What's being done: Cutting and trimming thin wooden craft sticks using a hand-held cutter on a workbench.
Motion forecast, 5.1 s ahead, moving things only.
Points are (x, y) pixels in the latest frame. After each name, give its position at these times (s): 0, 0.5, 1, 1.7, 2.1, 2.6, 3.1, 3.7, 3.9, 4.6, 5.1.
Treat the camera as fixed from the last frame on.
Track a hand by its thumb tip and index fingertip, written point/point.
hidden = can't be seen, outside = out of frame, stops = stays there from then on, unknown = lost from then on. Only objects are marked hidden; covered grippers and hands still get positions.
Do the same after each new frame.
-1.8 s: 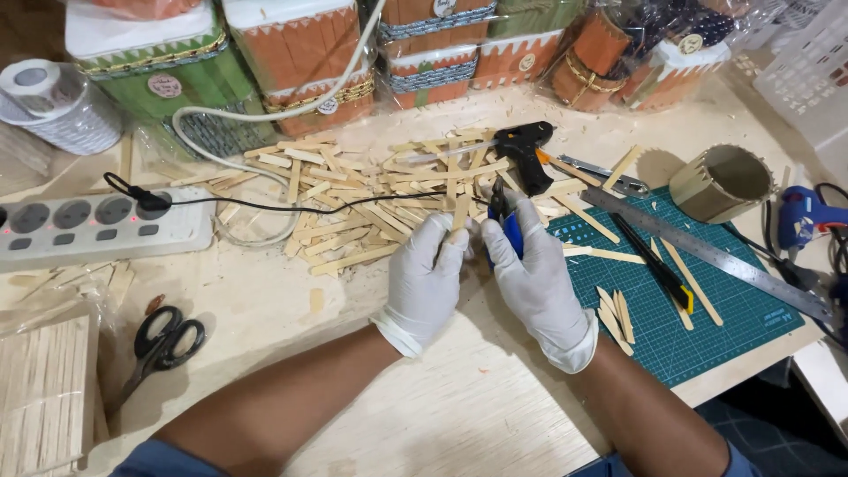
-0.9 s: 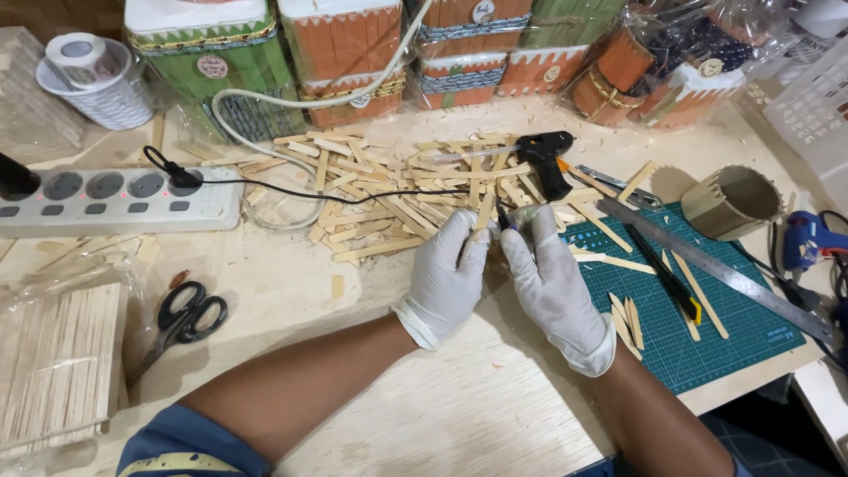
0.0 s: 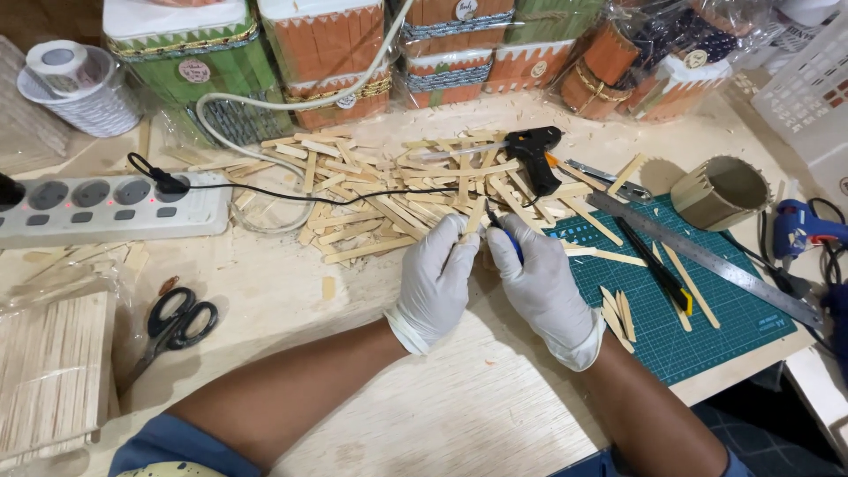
left hand: (469, 237)/(477, 245) (473, 239)/(472, 257) (458, 223)/(467, 234) (463, 225)/(473, 237) (463, 227)/(474, 236) (464, 228)/(474, 239) (468, 236)/(474, 248) stops
right hand: (490, 230)/(493, 243) (493, 232)/(496, 244) (492, 231)/(484, 233) (493, 229)/(488, 229) (493, 231)/(490, 225) (490, 232)/(490, 224) (489, 234)/(497, 241) (512, 226)/(503, 226) (502, 229)/(506, 221) (474, 230)/(491, 230) (484, 237)/(497, 241)

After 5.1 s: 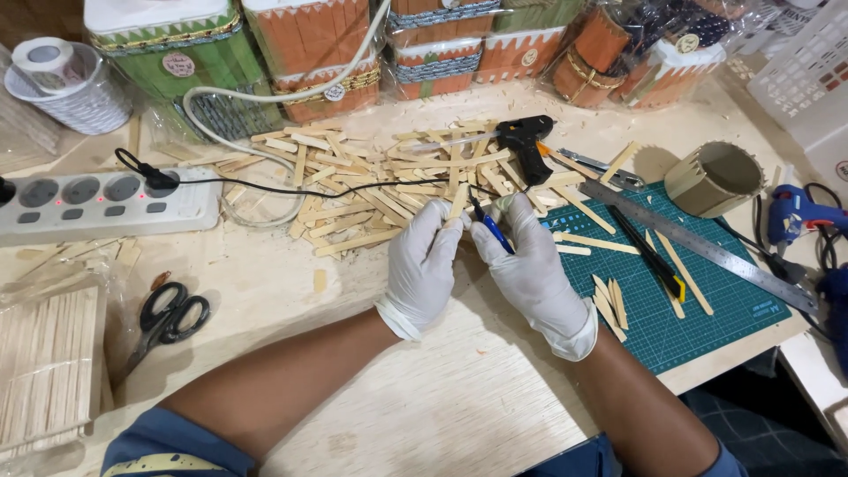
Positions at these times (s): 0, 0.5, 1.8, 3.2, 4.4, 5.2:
blue-handled cutting pliers: (489, 223) (490, 224) (489, 224) (504, 214) (492, 216) (489, 218)
left hand: (451, 224)/(462, 234) (455, 225)/(462, 240) (451, 220)/(462, 231) (458, 227)/(462, 240) (457, 197)/(460, 211) (455, 206)/(453, 210)
right hand: (473, 226)/(486, 229) (473, 223)/(481, 209) (473, 213)/(477, 225) (485, 213)/(478, 238) (482, 220)/(491, 220) (479, 225)/(490, 223)

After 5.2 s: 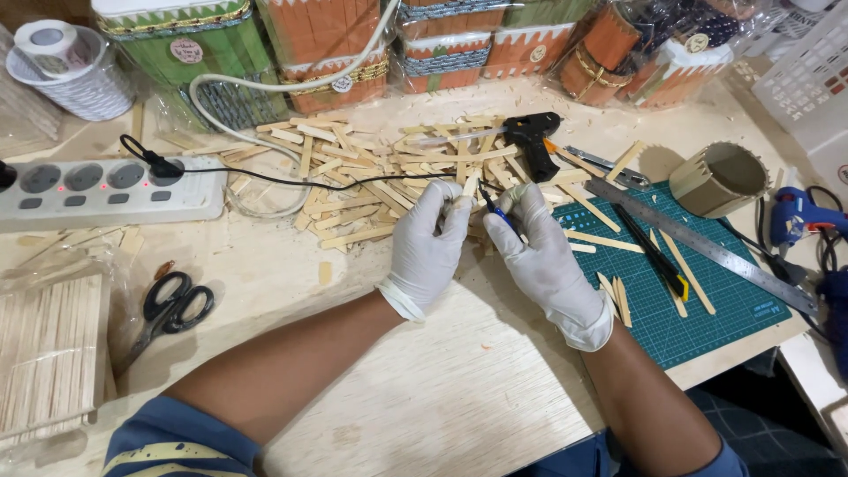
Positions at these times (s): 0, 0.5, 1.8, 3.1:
left hand: (465, 200)/(463, 204) (468, 206)/(470, 213) (460, 205)/(463, 208) (473, 215)/(469, 223)
right hand: (487, 220)/(499, 218) (480, 215)/(490, 229) (475, 218)/(478, 213) (489, 219)/(496, 234)

